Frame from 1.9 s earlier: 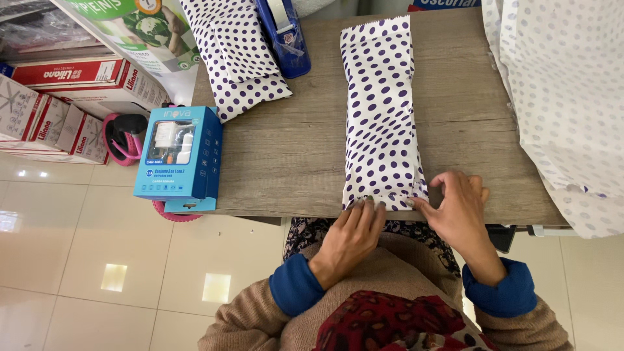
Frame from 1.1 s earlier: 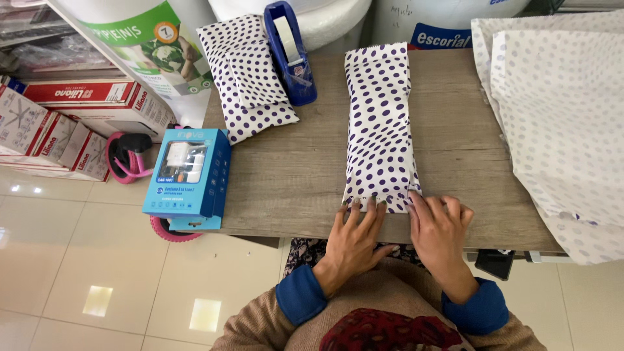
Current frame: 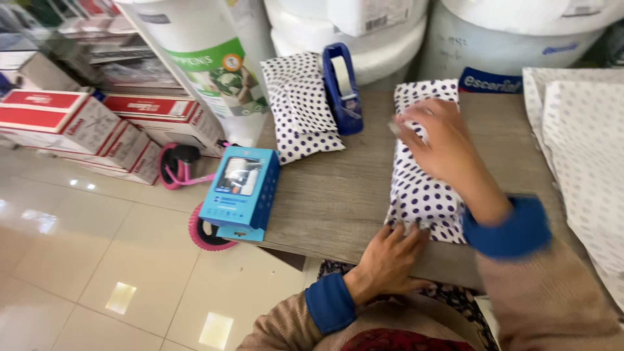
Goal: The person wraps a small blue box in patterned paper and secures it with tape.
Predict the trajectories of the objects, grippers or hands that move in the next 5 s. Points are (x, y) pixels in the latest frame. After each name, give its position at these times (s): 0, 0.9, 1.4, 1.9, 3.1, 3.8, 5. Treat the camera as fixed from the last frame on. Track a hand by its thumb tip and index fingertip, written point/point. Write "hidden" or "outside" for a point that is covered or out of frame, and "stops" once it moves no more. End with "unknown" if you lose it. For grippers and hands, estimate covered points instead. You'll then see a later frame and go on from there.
polka-dot paper wrapped package: (425, 175) (426, 117) (433, 132) (433, 136) (428, 151) stops
left hand: (431, 288)/(427, 231) (430, 283)/(412, 239) (433, 280)/(414, 250) (430, 265)/(410, 255) (436, 278)/(428, 228) (436, 277)/(428, 230) (434, 282)/(429, 223)
right hand: (397, 127)/(397, 120) (347, 78)/(359, 72) (349, 95)/(355, 101) (350, 100)/(355, 109) (439, 218)/(425, 204) (429, 214)/(445, 192) (433, 217)/(465, 179)

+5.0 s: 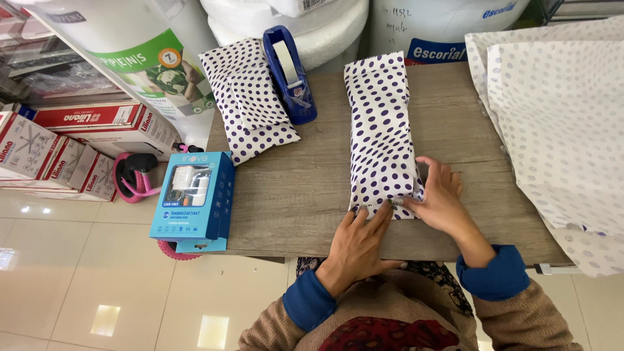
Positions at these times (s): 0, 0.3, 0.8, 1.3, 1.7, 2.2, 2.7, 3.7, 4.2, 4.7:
polka-dot paper wrapped package: (381, 137) (381, 137) (402, 161) (420, 174) (420, 173) (406, 177) (395, 175) (386, 169) (382, 156) (383, 157)
left hand: (401, 267)/(391, 209) (403, 267)/(392, 209) (349, 235)/(333, 208) (359, 175)/(340, 162) (396, 155)/(384, 120) (396, 182)/(408, 153) (359, 211)/(380, 203) (353, 217)/(370, 211) (356, 218)/(369, 214) (367, 239)/(372, 239)
right hand: (395, 202)/(421, 159) (396, 203)/(420, 160) (467, 157)/(473, 143) (460, 199)/(447, 179) (428, 226)/(426, 199) (439, 224)/(429, 196) (441, 201)/(404, 190) (406, 260)/(391, 213) (423, 228)/(397, 210) (415, 234)/(413, 231)

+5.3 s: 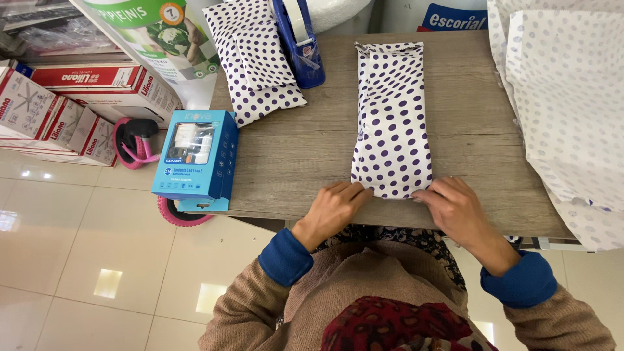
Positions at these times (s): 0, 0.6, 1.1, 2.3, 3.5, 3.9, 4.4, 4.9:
polka-dot paper wrapped package: (392, 121) (391, 118) (391, 117) (390, 118) (392, 81) (388, 82) (395, 100) (379, 119)
left hand: (363, 194)/(369, 195) (368, 184)/(366, 182) (371, 185)/(374, 185) (402, 226)/(376, 182) (399, 232)/(379, 198) (400, 231)/(379, 196) (401, 234)/(379, 207) (401, 232)/(385, 190)
right hand: (423, 195)/(418, 196) (418, 186)/(412, 182) (419, 192)/(405, 184) (411, 203)/(404, 186) (303, 34)/(322, 30) (302, 35)/(313, 35) (306, 51)/(310, 57) (317, 31)/(324, 28)

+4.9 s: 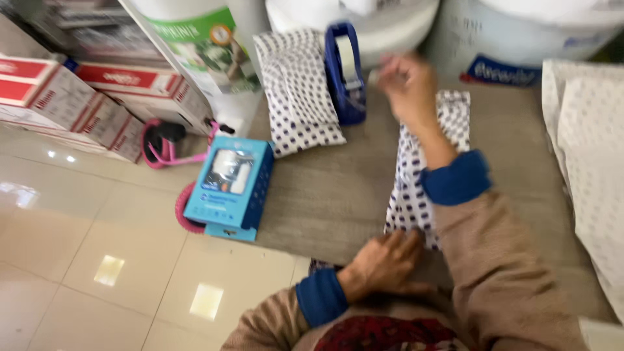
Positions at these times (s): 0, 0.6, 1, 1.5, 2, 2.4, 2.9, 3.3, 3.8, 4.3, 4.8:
polka-dot paper wrapped package: (421, 168) (431, 167) (432, 167) (430, 165) (426, 164) (427, 165) (421, 172) (433, 134) (432, 139) (434, 146) (425, 172)
piece of clear tape: hidden hidden hidden hidden hidden hidden hidden hidden hidden (356, 88) (391, 88)
left hand: (434, 290)/(419, 241) (434, 292)/(417, 239) (434, 290)/(414, 241) (438, 291)/(418, 231) (435, 288)/(417, 243) (438, 289)/(423, 241) (440, 294)/(432, 234) (439, 294)/(414, 253) (439, 293)/(415, 255) (439, 290)/(419, 259) (441, 291)/(433, 233)
right hand: (372, 77)/(378, 75) (435, 234)/(425, 226) (425, 234)/(416, 220) (428, 231)/(446, 198) (422, 229)/(450, 190) (443, 209)/(456, 182) (378, 77)/(395, 93) (350, 72)/(352, 76) (352, 82)/(354, 85) (353, 89)/(354, 103) (388, 92)/(387, 86)

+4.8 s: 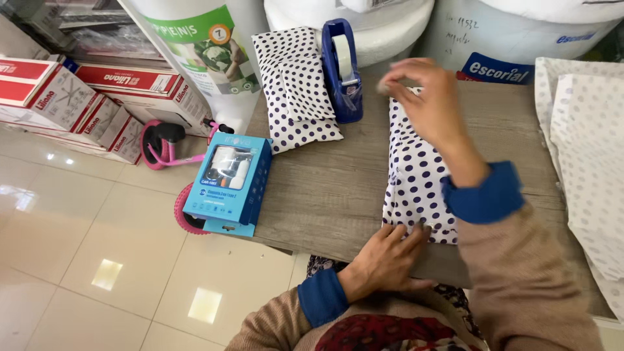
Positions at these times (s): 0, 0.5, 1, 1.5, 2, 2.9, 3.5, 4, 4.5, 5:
piece of clear tape: (384, 85) (427, 145) (426, 154) (414, 150) (402, 171) (398, 175) (398, 182) (396, 175) (395, 170) (393, 176)
left hand: (435, 284)/(428, 228) (437, 286)/(427, 229) (436, 287)/(427, 229) (435, 285)/(427, 228) (435, 286)/(428, 229) (417, 241)/(411, 210) (391, 189)/(392, 192) (392, 178)/(390, 175) (392, 174)/(392, 175) (389, 177)/(387, 177)
right hand: (382, 89)/(381, 82) (429, 149)/(425, 139) (435, 158)/(423, 153) (424, 160)/(406, 140) (407, 175)/(415, 172) (401, 173)/(404, 188) (411, 151)/(396, 170) (401, 175)/(409, 181) (405, 161)/(413, 168) (401, 175)/(409, 180)

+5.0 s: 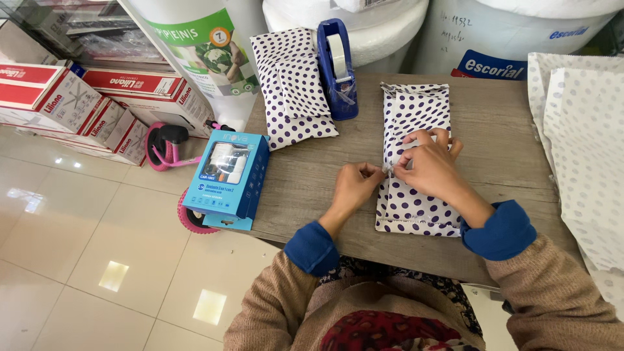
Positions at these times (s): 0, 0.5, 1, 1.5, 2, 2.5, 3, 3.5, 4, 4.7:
piece of clear tape: (388, 171) (389, 168) (391, 169) (394, 167) (397, 158) (396, 152) (396, 156) (394, 161) (399, 165) hidden
left hand: (384, 172)/(382, 172) (382, 169)/(375, 168) (381, 171)/(390, 166) (377, 179)/(391, 163) (393, 164)/(397, 150) (395, 153)/(395, 150) (390, 155)/(393, 148) (382, 180)/(392, 161) (394, 189)/(398, 170) (385, 180)/(391, 158)
right hand: (396, 170)/(404, 175) (398, 168)/(419, 164) (395, 170)/(418, 157) (397, 170)/(417, 155) (429, 169)/(422, 150) (415, 162)/(413, 140) (402, 159)/(407, 162) (397, 163)/(405, 167) (400, 164)/(410, 169) (432, 143)/(440, 142)

